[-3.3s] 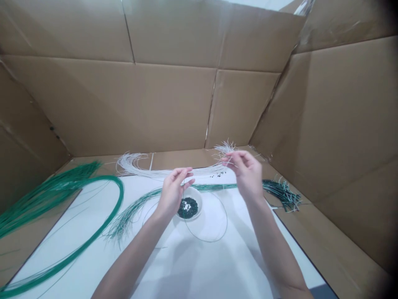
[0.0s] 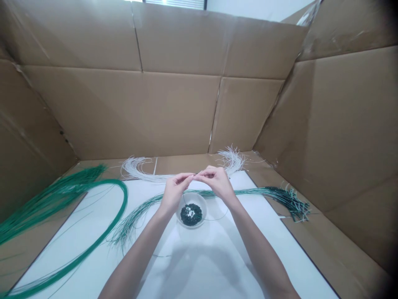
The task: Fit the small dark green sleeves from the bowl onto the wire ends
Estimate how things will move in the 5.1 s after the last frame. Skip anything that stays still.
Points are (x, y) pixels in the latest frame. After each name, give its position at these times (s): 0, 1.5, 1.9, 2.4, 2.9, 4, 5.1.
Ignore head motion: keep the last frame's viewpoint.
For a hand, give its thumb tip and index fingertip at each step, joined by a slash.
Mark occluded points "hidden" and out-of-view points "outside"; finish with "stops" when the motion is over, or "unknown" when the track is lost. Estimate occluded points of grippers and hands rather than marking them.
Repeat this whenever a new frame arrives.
thin green wire: (183, 196) (153, 216) (183, 263) (157, 202) hidden (146, 237) (145, 241)
thin white wire: (218, 218) (207, 189) (200, 177) (193, 165) (187, 155) (195, 168) (195, 168)
left hand: (194, 177)/(196, 175) (167, 166)/(168, 167) (125, 174)/(116, 182) (98, 148)/(97, 154) unknown
right hand: (195, 176)/(195, 177) (247, 163)/(271, 155) (193, 196)/(188, 188) (170, 223)/(159, 225) (203, 148)/(205, 153) (193, 215)/(188, 216) (194, 191)/(196, 193)

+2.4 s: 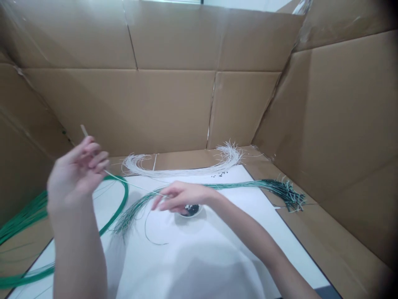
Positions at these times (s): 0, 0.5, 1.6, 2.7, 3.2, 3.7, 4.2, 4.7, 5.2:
thin green wire: (152, 193) hidden (144, 225) (142, 228) (142, 231) (134, 201) stops
thin white wire: (188, 159) (182, 150) (190, 162) stops
right hand: (162, 209)/(153, 212) (198, 143)/(200, 148) (189, 207)/(185, 208) (188, 183)/(190, 185) (189, 183)/(191, 184) (189, 184)/(189, 184) (191, 179)/(186, 177) (191, 180)/(187, 180) (190, 180)/(187, 181)

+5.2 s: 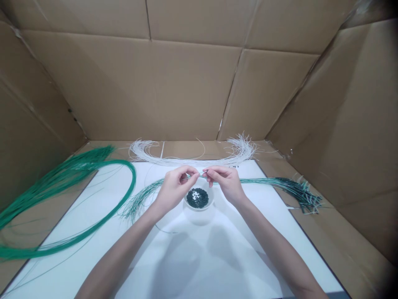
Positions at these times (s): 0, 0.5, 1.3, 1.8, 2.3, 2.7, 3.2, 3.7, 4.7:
small dark green sleeve: (204, 173) (203, 174) (203, 176) (200, 173) (195, 167) (197, 169) (202, 173) stops
left hand: (198, 175)/(199, 179) (197, 176)/(199, 179) (199, 177)/(201, 181) (196, 174)/(198, 178) (192, 170)/(194, 172) (194, 171)/(195, 173) (199, 176)/(202, 179) stops
right hand: (208, 172)/(203, 173) (206, 174)/(203, 177) (206, 173)/(205, 177) (201, 184)/(198, 173) (202, 202)/(198, 204) (198, 198)/(195, 199) (205, 177)/(204, 176) (206, 175)/(206, 175) (207, 176)/(208, 175)

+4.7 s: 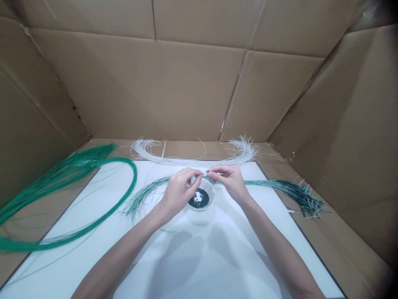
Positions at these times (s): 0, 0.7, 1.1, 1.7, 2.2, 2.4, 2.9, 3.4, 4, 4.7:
small dark green sleeve: (205, 174) (204, 175) (198, 169) (200, 174) (196, 170) (196, 171) (195, 169) (199, 172) stops
small dark green sleeve: hidden hidden hidden hidden hidden hidden (201, 179) (211, 169) stops
left hand: (200, 178)/(205, 179) (201, 178)/(205, 178) (196, 173)/(197, 175) (196, 175)/(200, 179) (193, 172)/(196, 177) (193, 173)/(196, 177) (192, 171)/(195, 176) (195, 175)/(199, 180) stops
right hand: (208, 176)/(209, 175) (206, 177)/(207, 176) (202, 178)/(202, 170) (201, 179)/(202, 172) (199, 206)/(193, 201) (198, 203)/(195, 207) (203, 182)/(199, 183) (212, 171)/(209, 169) stops

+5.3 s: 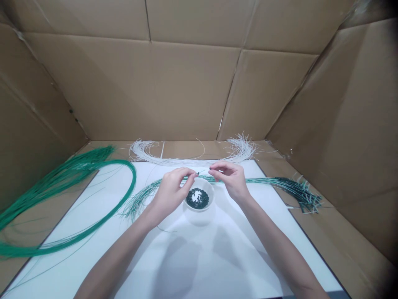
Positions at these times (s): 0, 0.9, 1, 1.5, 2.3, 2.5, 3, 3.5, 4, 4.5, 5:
small dark green sleeve: (210, 168) (210, 168) (210, 168) (210, 170) (210, 171) (210, 171) (210, 171) (208, 172) stops

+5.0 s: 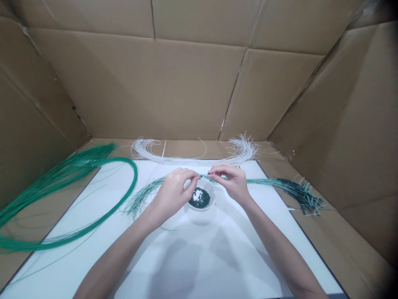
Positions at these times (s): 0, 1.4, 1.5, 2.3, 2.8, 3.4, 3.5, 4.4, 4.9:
right hand: (210, 176)/(209, 175) (211, 175)/(215, 165) (212, 175)/(216, 165) (215, 172)/(220, 164) (215, 174)/(219, 164) (213, 175)/(213, 168) (213, 176)/(213, 168) (212, 176)/(212, 168) (211, 178)/(208, 171)

